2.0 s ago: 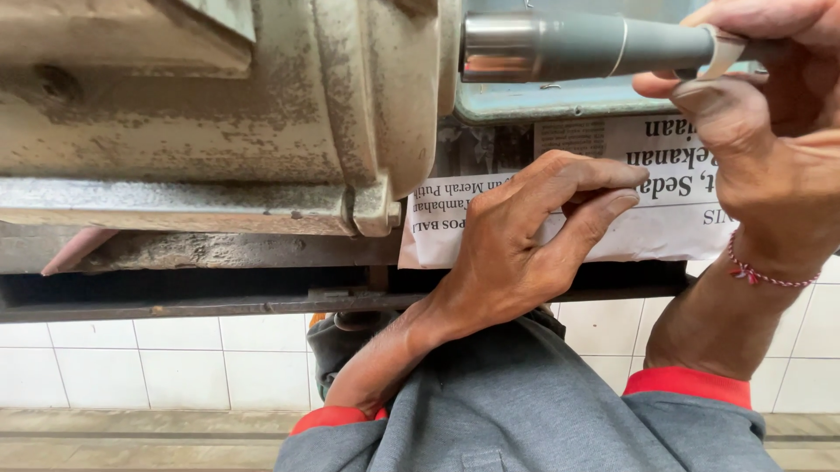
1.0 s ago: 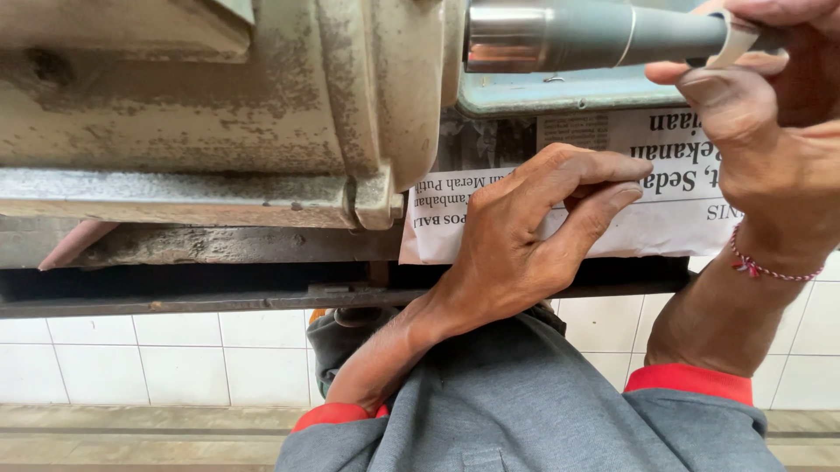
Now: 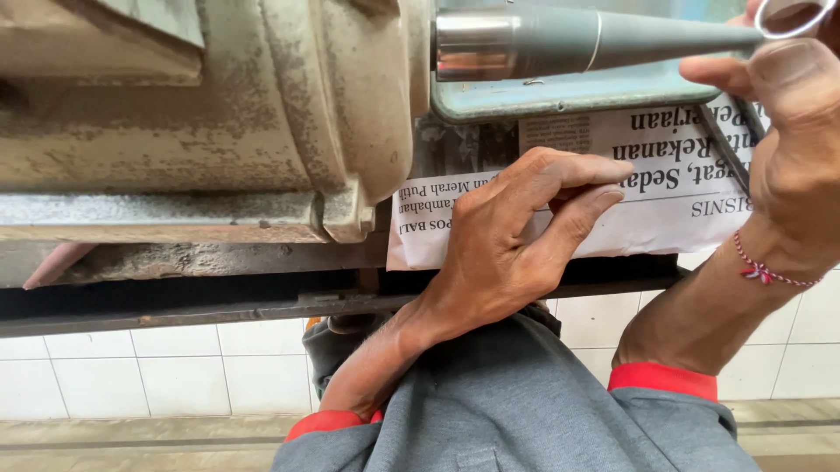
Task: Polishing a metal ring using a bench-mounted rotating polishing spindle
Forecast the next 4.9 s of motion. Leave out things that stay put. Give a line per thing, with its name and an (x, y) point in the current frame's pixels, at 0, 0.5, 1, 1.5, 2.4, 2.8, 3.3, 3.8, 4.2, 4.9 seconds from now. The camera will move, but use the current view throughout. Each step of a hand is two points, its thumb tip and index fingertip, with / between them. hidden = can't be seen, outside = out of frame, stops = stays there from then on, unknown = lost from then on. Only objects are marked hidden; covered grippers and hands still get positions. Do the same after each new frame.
wide silver metal ring: (793, 16) (824, 29) (818, 13) (771, 19) (698, 44) (700, 46) (706, 44) (704, 45) (710, 42) (716, 33)
right hand: (792, 34)/(748, 28) (821, 74)/outside (779, 27)/(782, 21) (733, 46)/outside (667, 57)/(726, 17) (669, 59)/(727, 16) (680, 47)/(702, 32) (674, 56)/(736, 21) (684, 41)/(726, 31) (678, 41)/(686, 46)

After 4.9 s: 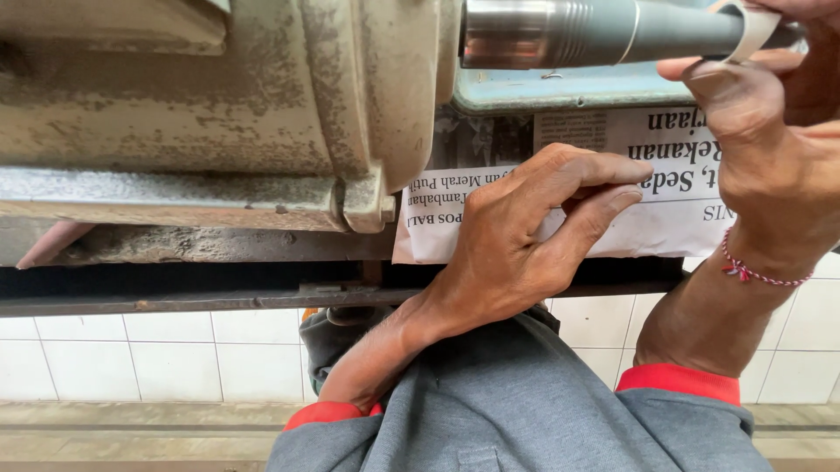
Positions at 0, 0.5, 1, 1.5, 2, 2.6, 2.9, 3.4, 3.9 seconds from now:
wide silver metal ring: (745, 30) (752, 30) (751, 35) (801, 24) outside (787, 46) (771, 35) (768, 33) (758, 40)
right hand: (705, 37)/(713, 43) (692, 35)/(719, 48) (705, 46)/(703, 53) (766, 46)/(720, 55) (824, 66)/(769, 72) (712, 57)/(717, 75) (732, 49)/(701, 58) (744, 78)/(692, 45) (755, 65)/(677, 50)

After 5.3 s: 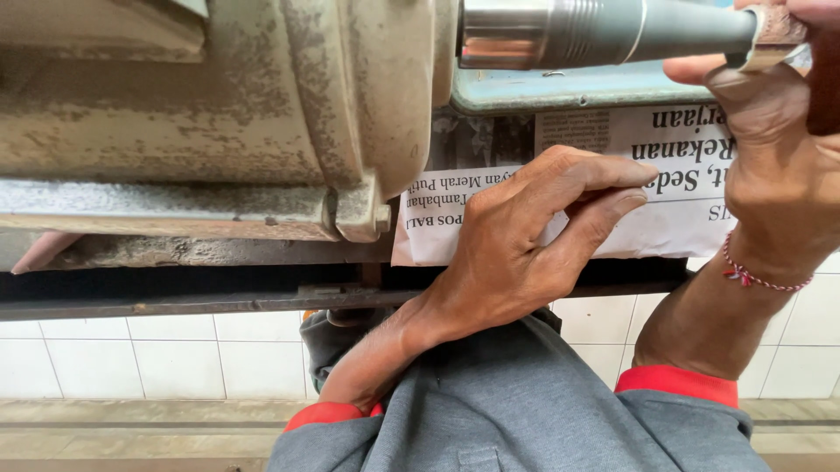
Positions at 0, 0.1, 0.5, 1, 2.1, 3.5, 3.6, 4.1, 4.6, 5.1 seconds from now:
wide silver metal ring: (766, 38) (766, 38) (768, 38) (783, 36) (829, 33) (786, 30) (789, 27) (773, 34) (773, 32) (781, 13)
right hand: (750, 50)/(691, 60) (741, 37)/(708, 53) (746, 45)/(731, 37) (770, 52)/(691, 73) (802, 58)/(789, 36) (733, 86)/(691, 65) (752, 83)/(701, 63) (740, 49)/(740, 26) (746, 53)/(718, 48) (754, 102)/(687, 52)

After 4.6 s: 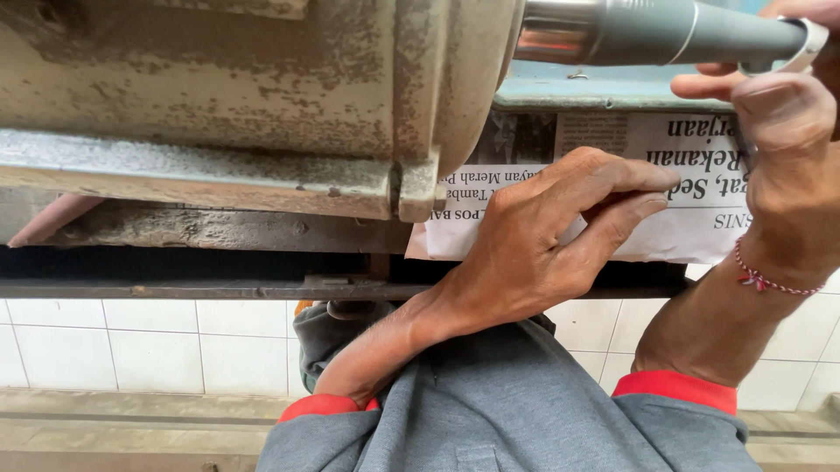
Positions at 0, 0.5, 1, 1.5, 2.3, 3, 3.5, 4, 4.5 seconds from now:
wide silver metal ring: (798, 46) (799, 30) (794, 40) (803, 41) (805, 36) (838, 25) outside outside outside
right hand: (773, 64)/(741, 59) (770, 114)/(705, 64) (765, 70)/(714, 82) (778, 61)/(781, 23) (777, 105)/(713, 62) outside/(806, 38) outside/(817, 73) (796, 61)/(780, 76) outside/(826, 45)

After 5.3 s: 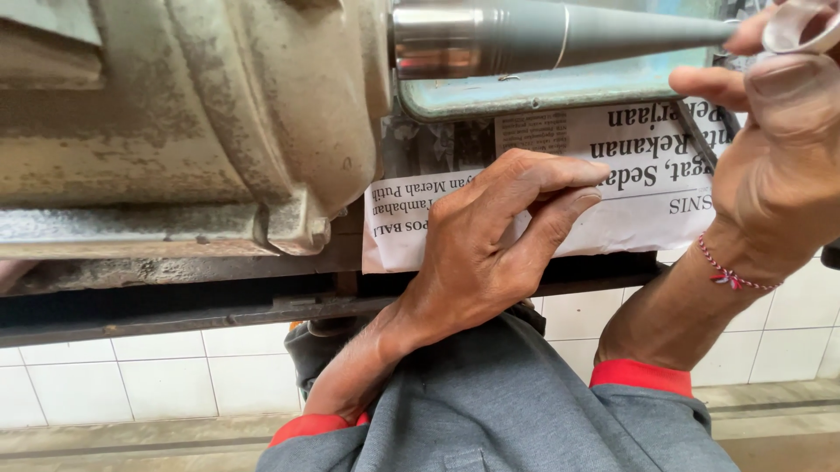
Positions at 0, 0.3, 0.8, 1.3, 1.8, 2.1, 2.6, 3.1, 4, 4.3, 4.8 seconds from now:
wide silver metal ring: (801, 26) (782, 27) (745, 36) (712, 40) (707, 38) (705, 40) (712, 37) (709, 37) (704, 39) (702, 41) (715, 40)
right hand: (782, 52)/(787, 13) (759, 56)/(741, 49) (698, 67)/(655, 70) (677, 69)/(632, 64) (686, 70)/(635, 63) (696, 74)/(638, 62) (705, 85)/(647, 66) (705, 67)/(653, 91) (684, 63)/(660, 80) (673, 66)/(666, 82) (695, 75)/(666, 73)

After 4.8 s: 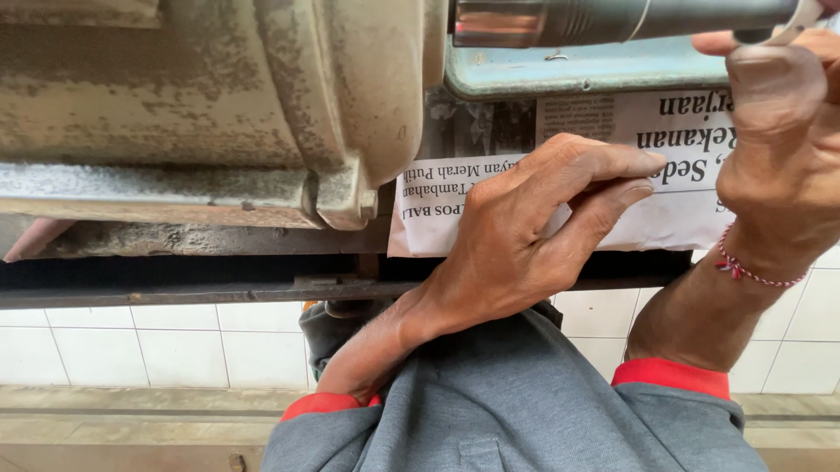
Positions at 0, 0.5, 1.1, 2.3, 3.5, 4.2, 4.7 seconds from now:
right hand: (765, 60)/(729, 57) (777, 50)/(732, 37) (774, 57)/(736, 44) (758, 57)/(728, 55) (768, 58)/(729, 63) (778, 56)/(714, 79) (805, 90)/(727, 95)

